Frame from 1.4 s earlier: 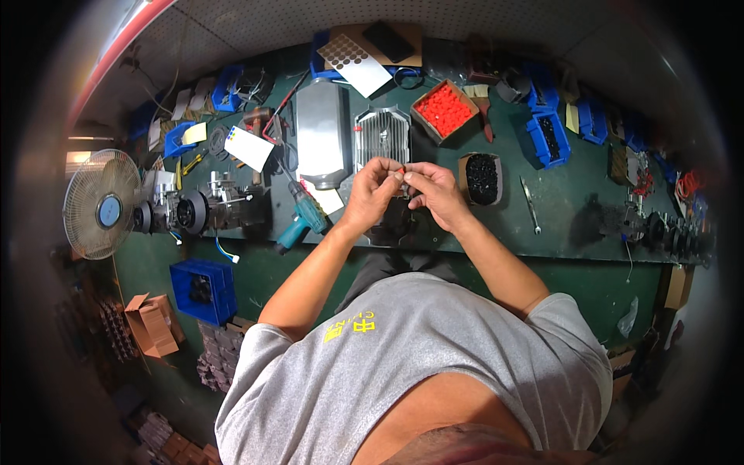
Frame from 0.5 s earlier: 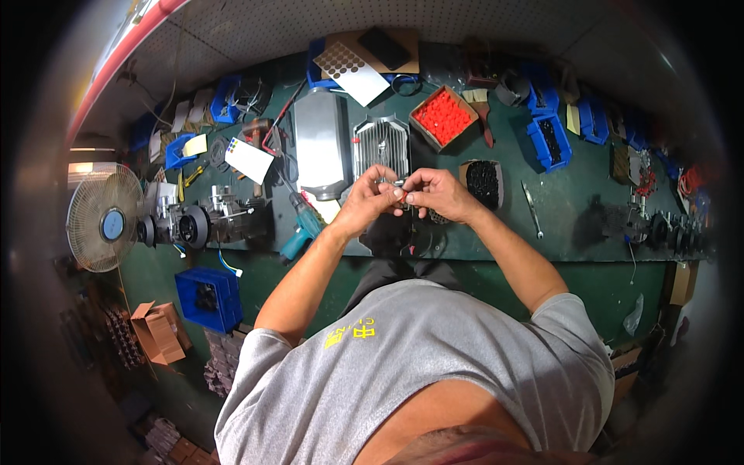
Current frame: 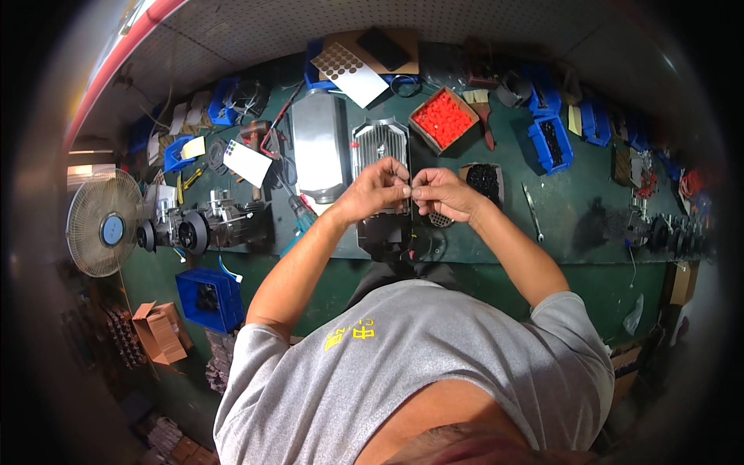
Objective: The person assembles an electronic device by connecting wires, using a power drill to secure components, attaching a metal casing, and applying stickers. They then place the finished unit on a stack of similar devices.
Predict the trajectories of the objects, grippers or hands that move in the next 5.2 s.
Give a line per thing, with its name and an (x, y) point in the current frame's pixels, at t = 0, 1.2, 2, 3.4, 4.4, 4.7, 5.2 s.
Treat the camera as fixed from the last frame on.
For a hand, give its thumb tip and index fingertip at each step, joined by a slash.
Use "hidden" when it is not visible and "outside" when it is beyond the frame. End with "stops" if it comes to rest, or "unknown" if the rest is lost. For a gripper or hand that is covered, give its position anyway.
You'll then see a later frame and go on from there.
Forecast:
small red clip: (410, 189) (406, 142) hidden hidden hidden (392, 128) (392, 128)
silver metal casing cover: (319, 145) (319, 145) (319, 145) (319, 145) (347, 211) (340, 221) (349, 209)
left hand: (408, 187)/(404, 178) (369, 188)/(370, 185) (361, 243)/(362, 239) (312, 192)/(324, 185) (320, 281)/(324, 263) stops
right hand: (416, 190)/(416, 189) (406, 141)/(408, 137) (403, 137)/(410, 137) (465, 221)/(467, 217) (423, 163)/(425, 151) (416, 252)/(415, 250) (409, 240)/(409, 233)

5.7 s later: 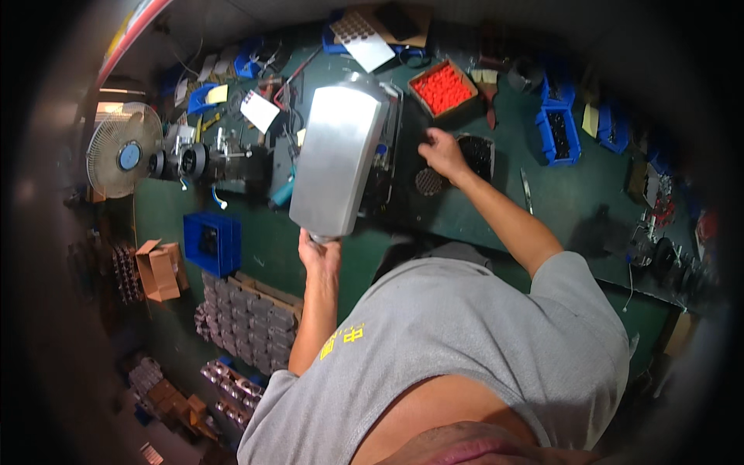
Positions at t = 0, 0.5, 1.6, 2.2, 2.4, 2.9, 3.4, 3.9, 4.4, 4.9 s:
silver metal casing cover: (338, 158) (350, 145) (366, 142) (365, 142) (365, 143) (364, 144) (366, 141) (363, 144) (365, 147) (376, 142)
left hand: (303, 223)/(312, 208) (311, 213)/(322, 201) (354, 212)/(359, 222) (375, 214)/(348, 213) (376, 214)/(350, 210) (376, 216)/(348, 213) (376, 215)/(345, 211) (324, 205)/(311, 202) (332, 211)/(349, 215) (344, 207)/(365, 204)
right hand: (419, 147)/(419, 133) (383, 69)/(376, 61) (380, 74)/(375, 71) (379, 75)/(377, 75) (378, 75)/(376, 75) (380, 75)/(371, 72) (396, 73)/(383, 66) (408, 88)/(408, 84) (358, 70)/(367, 77) (370, 71)/(371, 82)

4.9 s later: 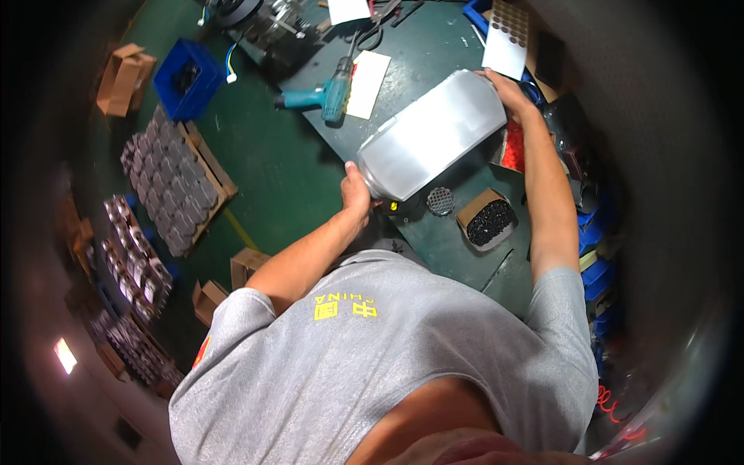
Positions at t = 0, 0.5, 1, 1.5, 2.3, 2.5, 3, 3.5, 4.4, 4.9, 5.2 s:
silver metal casing cover: (432, 134) (430, 138) (429, 139) (434, 140) (453, 132) (449, 142) (437, 159) (430, 152) (434, 147) stops
round perforated grille cap: (441, 201) (441, 201) (441, 201) (441, 201) (442, 198) (420, 212) (362, 201) (370, 195) (364, 188) (368, 192) (363, 187)
left hand: (351, 161)/(369, 170) (371, 181)/(378, 175) (372, 182)/(375, 173) (366, 178)/(371, 180) (504, 206)/(507, 206) (508, 245)/(509, 242) (483, 266)/(485, 254) stops
right hand: (487, 70)/(474, 76) (491, 71)/(478, 76) (491, 72)/(479, 78) (510, 88)/(509, 88) (430, 203)/(440, 186) (417, 217)/(437, 209) (357, 200)/(375, 199) (358, 182)/(382, 195) (372, 191)/(369, 174) (358, 173)/(382, 191) (373, 187)/(369, 175)

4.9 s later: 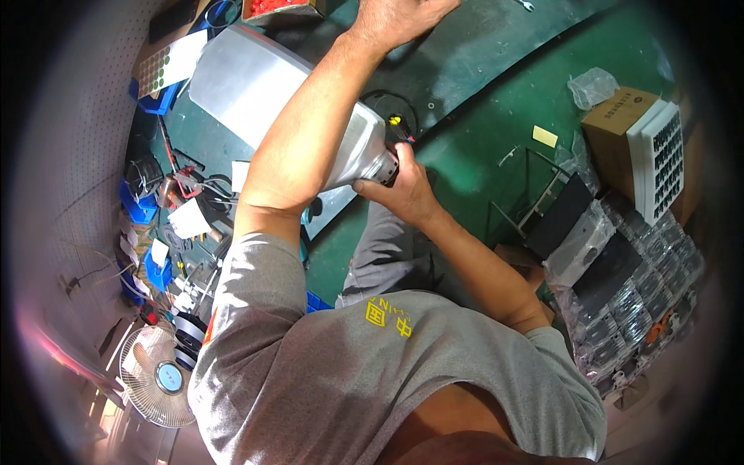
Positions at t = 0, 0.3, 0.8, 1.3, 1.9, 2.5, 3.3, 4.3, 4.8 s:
right hand: (359, 187)/(388, 147) (373, 167)/(367, 165) (378, 158)/(364, 166) (363, 180)/(373, 161) (362, 190)/(379, 153) (359, 193)/(373, 167) (367, 192)/(364, 177) (373, 185)/(381, 156) (360, 179)/(380, 150)

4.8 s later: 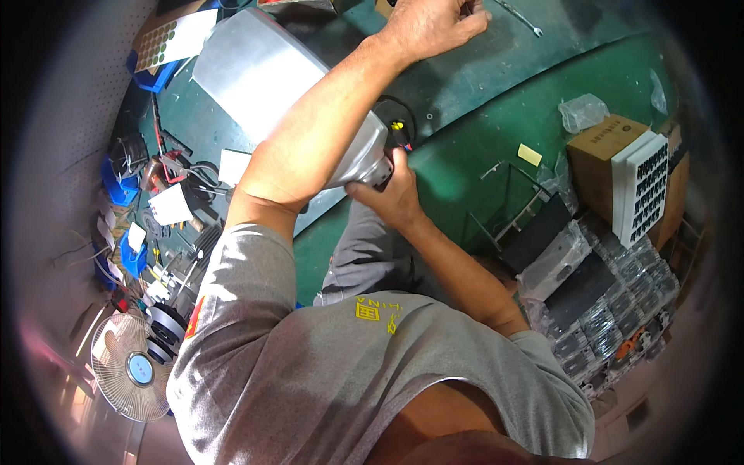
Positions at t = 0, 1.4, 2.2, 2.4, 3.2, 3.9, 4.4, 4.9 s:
silver metal casing cover: (281, 94) (300, 91) (339, 93) (339, 90) (352, 87) (359, 81) stops
dark metal ring collar: outside outside outside outside (230, 28) (218, 38) (215, 40) (210, 39)
left hand: (482, 16)/(462, 12) (477, 35)/(465, 27) (491, 67)/(485, 52) (496, 61)/(497, 47) (492, 59)/(478, 49) (491, 62)/(485, 56) (492, 62)/(487, 58) (495, 63)/(490, 60)
right hand: (355, 181)/(375, 154) (460, 151)/(454, 139) outside outside (223, 21)/(229, 36) (214, 42)/(226, 49) stops

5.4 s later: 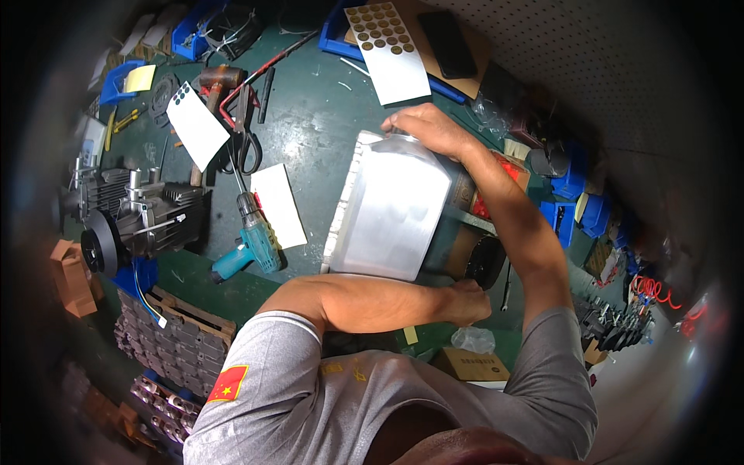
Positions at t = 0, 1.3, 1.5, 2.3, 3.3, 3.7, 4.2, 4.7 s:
yellow backing sheet with red labels: (279, 207) (279, 207) (279, 207) (278, 211) (378, 282) (403, 273) (368, 291) (307, 187)
red label sticker: hidden hidden hidden hidden (377, 282) (404, 274) (382, 287) (452, 254)
left hand: (466, 316)/(463, 314) (465, 318)/(466, 316) (468, 319)/(471, 315) (300, 196)/(268, 165) (357, 275)/(364, 251) (386, 294)/(387, 277) (382, 301)/(388, 285) (287, 206)/(277, 183)
right hand: (396, 117)/(384, 128) (389, 123)/(386, 133) (428, 108)/(409, 118) (469, 281)/(462, 275) (400, 285)/(413, 240) (400, 297)/(424, 270) (398, 298)/(397, 279) (477, 254)/(466, 250)

